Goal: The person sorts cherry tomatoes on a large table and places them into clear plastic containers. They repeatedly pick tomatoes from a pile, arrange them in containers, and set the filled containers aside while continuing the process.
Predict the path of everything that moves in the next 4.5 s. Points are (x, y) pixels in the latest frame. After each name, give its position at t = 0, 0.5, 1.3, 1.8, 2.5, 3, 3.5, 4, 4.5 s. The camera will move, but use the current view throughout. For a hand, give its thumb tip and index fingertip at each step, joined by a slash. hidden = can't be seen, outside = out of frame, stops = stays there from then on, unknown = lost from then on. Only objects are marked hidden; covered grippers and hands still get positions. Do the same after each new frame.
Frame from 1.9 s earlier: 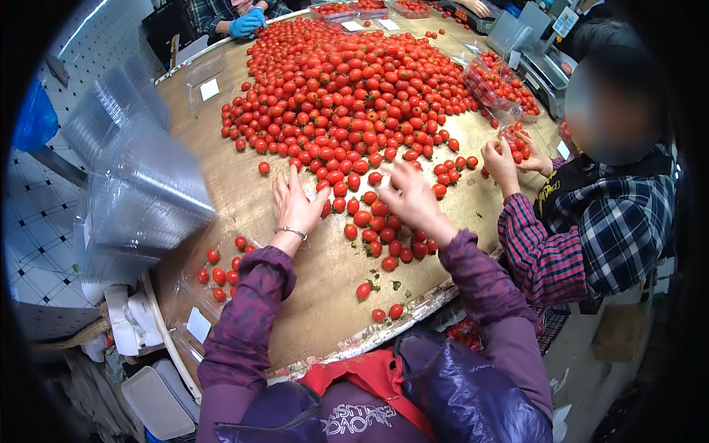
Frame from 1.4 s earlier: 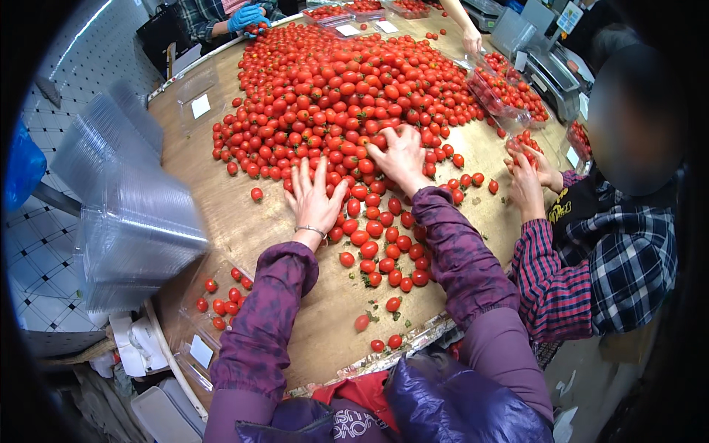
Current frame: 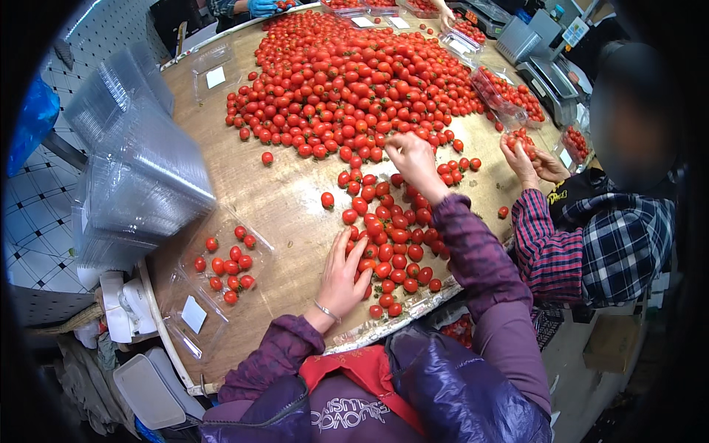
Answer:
handful of cherry tomatoes: hidden hidden (384, 244) (382, 239) (375, 231) (230, 250) (228, 257) stops
left hand: (368, 272)/(363, 240) (350, 280)/(347, 257) (335, 279)/(337, 263) (349, 245)/(346, 216) (383, 241)/(377, 219) (220, 236)/(219, 228) (220, 254)/(222, 244) (327, 276)/(326, 248) (343, 300)/(338, 248)
right hand: (385, 150)/(384, 146) (377, 146)/(387, 139) (466, 283)/(470, 267) (429, 243)/(427, 217) (377, 225)/(375, 217) (236, 238)/(236, 223) (268, 241)/(265, 230) (483, 328)/(481, 328) (435, 289)/(437, 258)

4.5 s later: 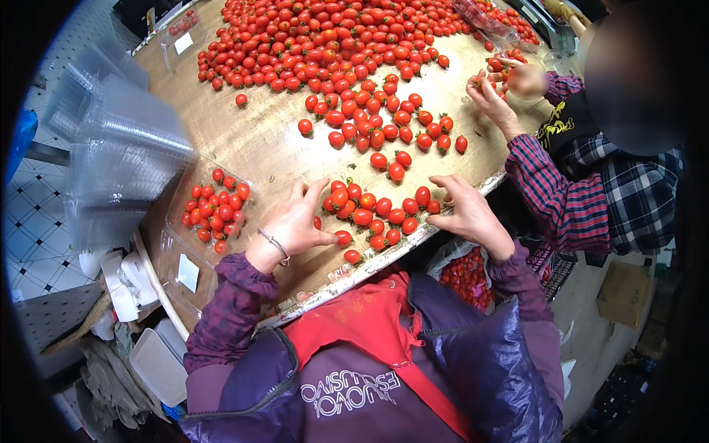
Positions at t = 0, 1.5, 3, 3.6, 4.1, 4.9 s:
handful of cherry tomatoes: (374, 207) (204, 202) (207, 199) (207, 199) (207, 199) hidden
handful of cherry tomatoes: hidden (368, 133) (368, 133) (364, 132) (349, 129) (205, 199)
left hand: (334, 236)/(325, 180) (197, 185)/(196, 176) (330, 180)/(322, 114) (348, 162)/(348, 109) (357, 154)/(350, 115) (203, 205)/(207, 209)
right hand: (436, 218)/(436, 183) (207, 196)/(209, 168) (435, 157)/(446, 119) (382, 145)/(374, 103) (351, 128)/(353, 121) (206, 211)/(202, 187)

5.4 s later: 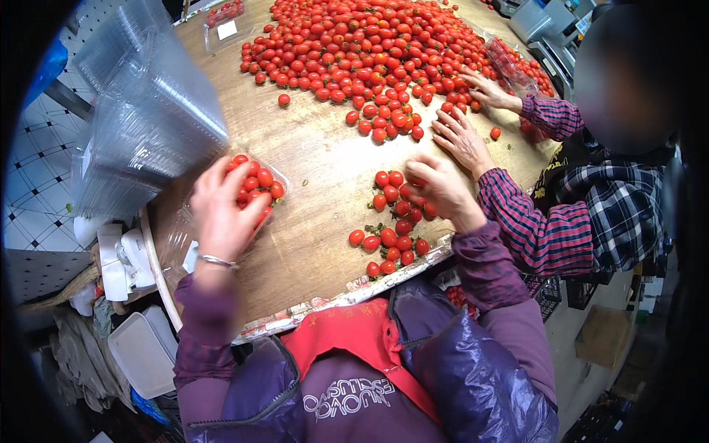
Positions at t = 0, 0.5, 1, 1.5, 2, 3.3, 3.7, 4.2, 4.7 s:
handful of cherry tomatoes: (399, 197) (414, 195) (403, 179) (387, 169) (262, 170) (239, 195) stops
handful of cherry tomatoes: hidden hidden hidden hidden hidden (388, 229) (388, 229) (389, 210) (394, 203)
left hand: (256, 195)/(243, 166) (379, 199)/(392, 170) (391, 198)/(388, 166) (383, 186)/(384, 159) (268, 180)/(269, 168) (313, 236)/(312, 222) (355, 251)/(363, 211) (373, 226)/(376, 189) (385, 218)/(382, 188)
right hand: (408, 164)/(406, 171) (438, 209)/(436, 174) (406, 195)/(401, 167) (391, 183)/(384, 162) (272, 183)/(266, 160) (471, 230)/(467, 234) (456, 249)/(461, 220) (398, 221)/(395, 185) (391, 203)/(391, 183)

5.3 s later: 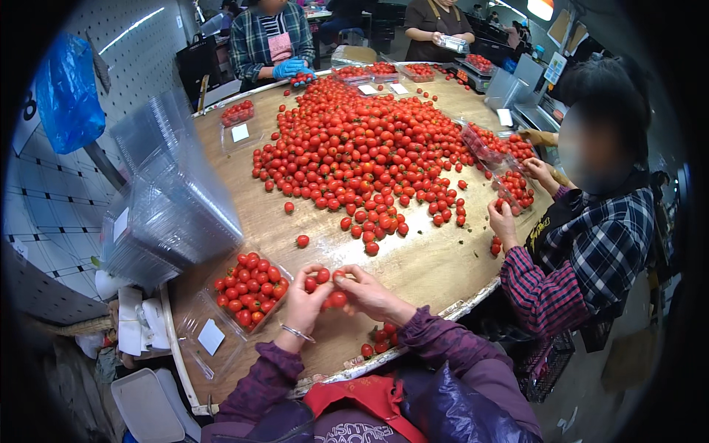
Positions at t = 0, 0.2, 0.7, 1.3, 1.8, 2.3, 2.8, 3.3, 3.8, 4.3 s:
handful of cherry tomatoes: (328, 288) (275, 282) (244, 270) (211, 275) (209, 276) (217, 273) (227, 273) (235, 275) hidden hidden
left hand: (330, 282)/(322, 268) (280, 279)/(271, 265) (248, 271)/(239, 263) (219, 270)/(211, 263) (217, 270)/(209, 264) (225, 270)/(216, 263) (234, 271)/(225, 262) (241, 274)/(234, 264) (259, 292)/(252, 276) (258, 297)/(255, 283)
right hand: (337, 276)/(335, 277) (286, 272)/(287, 270) (256, 270)/(262, 259) (261, 263)/(265, 262) (257, 270)/(261, 265) (262, 290)/(266, 283) (264, 295)/(264, 287) (262, 292)/(261, 285) (256, 286)/(259, 280) (307, 279)/(303, 277)

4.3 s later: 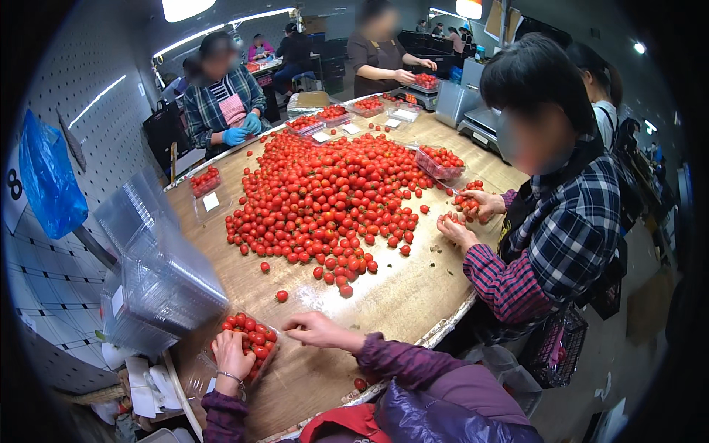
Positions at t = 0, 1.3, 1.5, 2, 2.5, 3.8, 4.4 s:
handful of cherry tomatoes: hidden (376, 370) (376, 370) (376, 370) (376, 370) (383, 359) (362, 344)
left hand: (250, 353)/(245, 341) (244, 354)/(239, 342) (244, 361)/(240, 349) (240, 355)/(236, 344) (237, 353)/(232, 341) (366, 383)/(363, 371) (350, 378)/(352, 375)
right hand: (288, 332)/(285, 330) (391, 339)/(391, 336) (391, 338)/(390, 335) (390, 337)/(390, 334) (396, 334)/(392, 330) (385, 366)/(377, 359) (358, 351)/(362, 345)

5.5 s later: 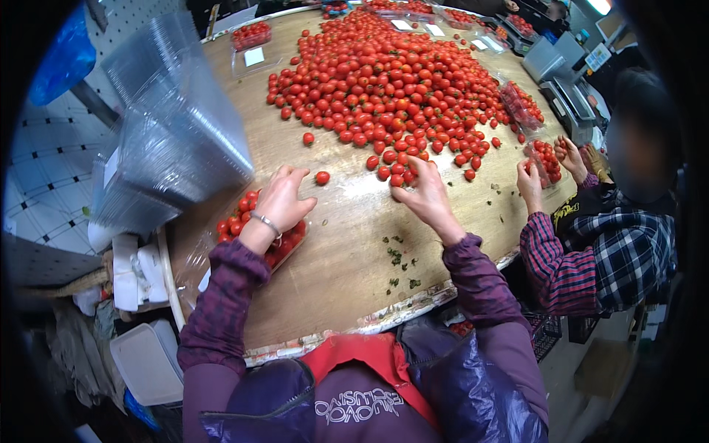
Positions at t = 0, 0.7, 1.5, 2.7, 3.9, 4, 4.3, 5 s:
handful of cherry tomatoes: (397, 166) (403, 164) (375, 169) (253, 226) stops
red cherry tomato: hidden hidden hidden hidden (232, 236) (233, 235) (209, 229) (232, 251)
left hand: (312, 202)/(304, 171) (394, 187)/(378, 141) (375, 186)/(362, 157) (252, 239)/(243, 228) (243, 242)/(233, 233) (242, 241)/(233, 232) (209, 236)/(208, 225) (240, 251)/(237, 241)
right hand: (396, 190)/(411, 157) (410, 182)/(418, 143) (375, 169)/(372, 152) (268, 238)/(259, 219) (280, 228)/(275, 214) (278, 227)/(273, 214) (266, 220)/(267, 211) (299, 205)/(282, 220)

